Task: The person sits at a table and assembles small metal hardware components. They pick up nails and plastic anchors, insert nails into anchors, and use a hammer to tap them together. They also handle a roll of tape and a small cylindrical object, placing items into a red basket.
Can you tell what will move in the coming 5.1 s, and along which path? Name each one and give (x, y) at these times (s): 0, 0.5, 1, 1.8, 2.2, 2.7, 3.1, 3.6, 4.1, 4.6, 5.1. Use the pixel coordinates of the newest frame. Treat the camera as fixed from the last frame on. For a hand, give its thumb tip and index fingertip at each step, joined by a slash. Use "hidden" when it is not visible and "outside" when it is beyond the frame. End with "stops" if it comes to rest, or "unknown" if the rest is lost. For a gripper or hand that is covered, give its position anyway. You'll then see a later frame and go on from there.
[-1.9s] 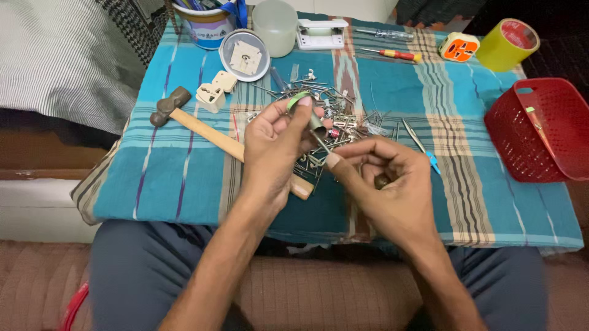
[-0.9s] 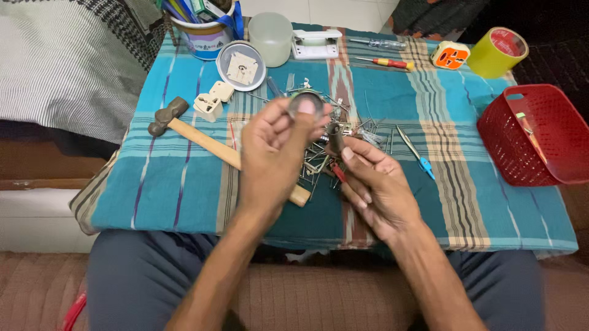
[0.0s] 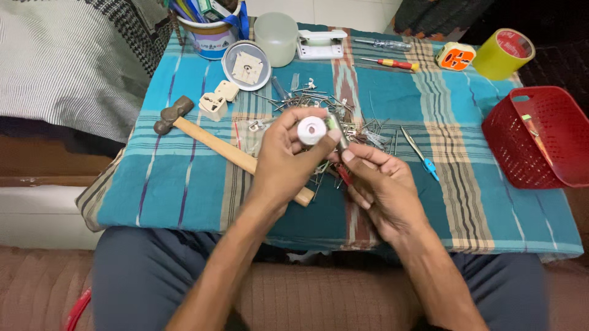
silver metal tube: (338, 133) (310, 121) (326, 122) (349, 144) (383, 126) (364, 133) (364, 134) (357, 134) (309, 102) (332, 112) (354, 124)
round metal base disc: (312, 131) (293, 135) (303, 140) (317, 149) (346, 148) (353, 146) (353, 150) (346, 146) (326, 120) (347, 133) (366, 140)
threaded metal screw: hidden (364, 138) (362, 133) hidden hidden hidden hidden hidden (343, 143) (353, 141) hidden
left hand: (337, 136)/(327, 115) (298, 116)/(307, 117) (317, 127)/(326, 119) (337, 141)/(333, 133) (346, 156)/(349, 138) (354, 152)/(355, 132) (347, 146)/(353, 129) (351, 151)/(352, 129) (306, 122)/(314, 109) (327, 127)/(334, 115) (352, 139)/(359, 122)
right hand: (350, 157)/(344, 150) (380, 149)/(371, 138) (373, 148)/(353, 138) (352, 155)/(345, 145) (389, 137)/(375, 141) (368, 146)/(367, 130) (368, 149)/(362, 133) (362, 149)/(357, 138) (352, 161)/(353, 152) (355, 153)/(354, 144) (367, 156)/(358, 138)

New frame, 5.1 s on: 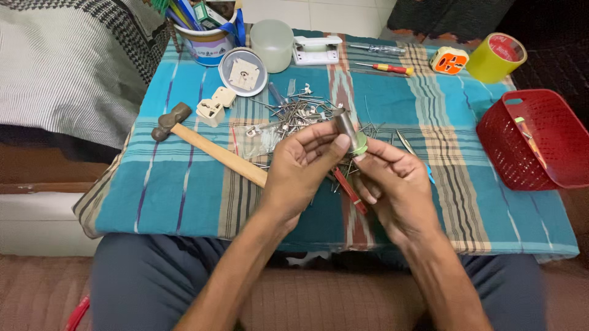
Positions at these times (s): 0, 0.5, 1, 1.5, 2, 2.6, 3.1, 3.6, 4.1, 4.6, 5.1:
silver metal tube: (347, 130) (349, 138) (345, 138) (346, 141) (347, 144) (347, 141) (350, 141) (352, 140) (339, 134) (334, 126) (324, 129)
round metal base disc: (359, 145) (344, 149) (346, 153) (349, 153) (338, 151) (343, 150) (343, 149) (343, 148) (334, 140) (325, 134) (319, 133)
left hand: (345, 144)/(352, 128) (347, 149)/(346, 130) (345, 140)/(345, 119) (347, 142)/(350, 127) (353, 161)/(355, 122) (349, 152)/(353, 120) (330, 139)/(325, 119) (336, 142)/(343, 146) (322, 137)/(334, 139) (313, 133)/(322, 135) (310, 133)/(324, 131)
right hand: (361, 160)/(352, 143) (363, 149)/(350, 136) (353, 155)/(349, 142) (355, 155)/(349, 141) (358, 154)/(344, 139) (363, 152)/(347, 138) (359, 155)/(355, 145) (360, 155)/(355, 144) (359, 155)/(353, 146) (372, 149)/(358, 138) (323, 142)/(322, 118)

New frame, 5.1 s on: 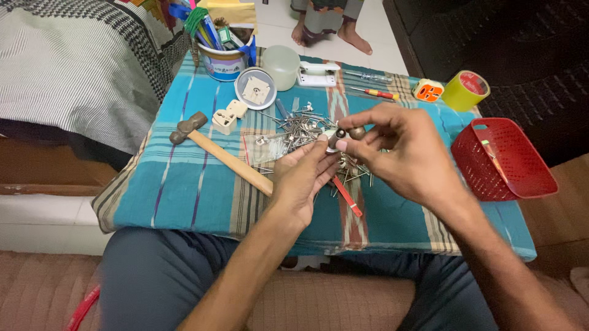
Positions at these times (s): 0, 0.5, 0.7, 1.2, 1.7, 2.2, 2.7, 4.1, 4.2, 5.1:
silver metal tube: (338, 137) (337, 139) (341, 134) (340, 132) (342, 130) (343, 130) (347, 135) (344, 136) (346, 136) (350, 134)
round metal base disc: (329, 142) (327, 140) (327, 137) (318, 129) (316, 121) (318, 119) (323, 117) (324, 116) (327, 117) (336, 114)
brass ball knob: (357, 132) (362, 133) (362, 130) (361, 131) (364, 133) (364, 135) (364, 143) (358, 148) (361, 149) (368, 149)
left hand: (323, 140)/(333, 140) (327, 137)/(332, 139) (327, 134)/(330, 138) (325, 128)/(322, 131) (324, 123)/(317, 122) (328, 125)/(320, 117) (331, 126)/(323, 116) (330, 124)/(321, 116) (332, 126)/(324, 118) (330, 126)/(332, 116)
right hand: (341, 146)/(340, 127) (349, 145)/(348, 126) (357, 143)/(352, 120) (359, 144)/(358, 119) (359, 145)/(364, 121) (362, 144)/(365, 125) (367, 142)/(361, 132) (371, 147)/(358, 143) (366, 148)/(355, 148) (370, 153)/(367, 140)

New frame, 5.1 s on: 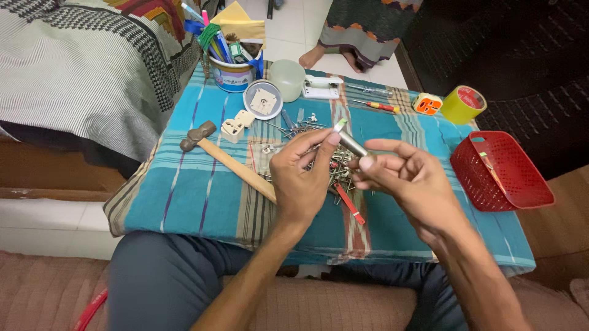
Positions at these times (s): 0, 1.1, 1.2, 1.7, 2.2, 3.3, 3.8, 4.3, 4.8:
silver metal tube: (352, 145) (355, 145) (352, 146) (347, 145) (347, 146) (344, 147) (342, 149) (342, 148) (332, 143)
round metal base disc: (340, 127) (342, 133) (339, 131) (332, 129) (334, 127) (330, 131) (328, 130) (328, 134) (318, 133)
left hand: (334, 138)/(336, 128) (338, 144)/(334, 134) (336, 142)/(334, 130) (329, 138)/(326, 126) (328, 137)/(324, 124) (326, 139)/(324, 127) (325, 137)/(319, 126) (325, 140)/(322, 130) (319, 139)/(314, 130)
right hand: (370, 163)/(367, 151) (381, 145)/(362, 169) (373, 151)/(359, 174) (361, 170)/(365, 152) (372, 153)/(355, 161) (362, 160)/(355, 163) (355, 169)/(362, 158) (359, 162)/(362, 169) (353, 152)/(362, 141)

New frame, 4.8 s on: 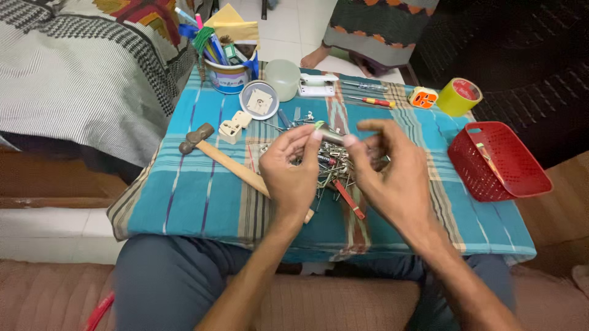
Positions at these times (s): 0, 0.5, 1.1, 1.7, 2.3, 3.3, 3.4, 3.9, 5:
wooden-handled hammer: (234, 166) (234, 166) (234, 166) (234, 166) (234, 166) (234, 166) (234, 166) (261, 144) (357, 157)
silver metal tube: (332, 137) (352, 99) (346, 100) (324, 112) (316, 136) (261, 114) (248, 106) (172, 62) (268, 111)
round metal base disc: (318, 128) (345, 109) (341, 110) (305, 115) (304, 122) (240, 114) (227, 110) (156, 82) (249, 112)
brass ball knob: hidden hidden (352, 89) (345, 108) hidden (281, 110) (268, 100) (186, 40) (289, 108)
left hand: (318, 133)/(313, 125) (304, 129)/(304, 126) (275, 123)/(273, 118) (306, 123)/(301, 113) (302, 125)/(299, 122) (234, 104)/(256, 104) (221, 102)/(243, 103) (125, 72)/(157, 74) (248, 109)/(261, 105)
right hand: (353, 145)/(362, 134) (358, 93)/(366, 89) (338, 108)/(347, 105) (318, 123)/(314, 118) (326, 151)/(332, 139) (282, 120)/(298, 95) (266, 154)/(286, 126) (279, 165)/(277, 163) (347, 182)/(332, 187)

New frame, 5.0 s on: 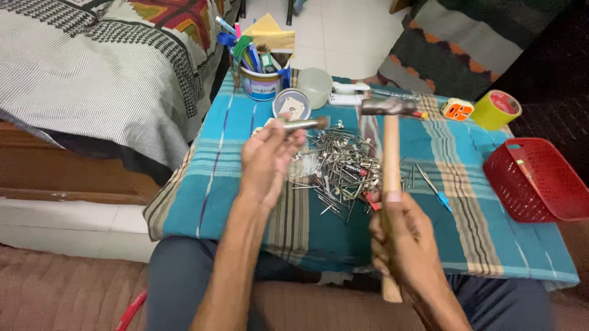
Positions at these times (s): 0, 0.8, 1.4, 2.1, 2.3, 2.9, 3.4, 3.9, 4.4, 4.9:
wooden-handled hammer: (391, 175) (378, 143) (396, 125) (340, 160) (338, 163) (335, 165) (324, 153) (268, 181) (279, 189) (279, 189)
silver metal tube: (301, 124) (318, 141) (331, 153) (291, 141) (289, 139) (260, 127) (232, 115) (243, 111) hidden hidden
round metal base disc: (282, 125) (340, 146) (345, 152) (293, 132) (291, 131) (286, 132) (244, 109) (257, 109) hidden hidden
brass ball knob: (322, 122) (321, 140) (320, 153) hidden hidden hidden hidden (218, 117) (330, 166) (366, 174)
left hand: (281, 123)/(293, 118) (329, 138)/(329, 130) (317, 136)/(309, 126) (280, 132)/(288, 139) (277, 131)/(287, 138) (275, 129)/(281, 138) (216, 114)/(223, 111) (234, 106)/(234, 110) (345, 172)/(335, 165) (383, 185)/(371, 176)
right hand: (381, 200)/(363, 204) (354, 164)/(361, 169) (355, 160)/(373, 153) (358, 198)/(360, 191) (356, 201)/(360, 194) (352, 205)/(357, 196) (334, 195)/(341, 187) (292, 208)/(298, 188) (344, 188)/(351, 160) (370, 189)/(369, 173)

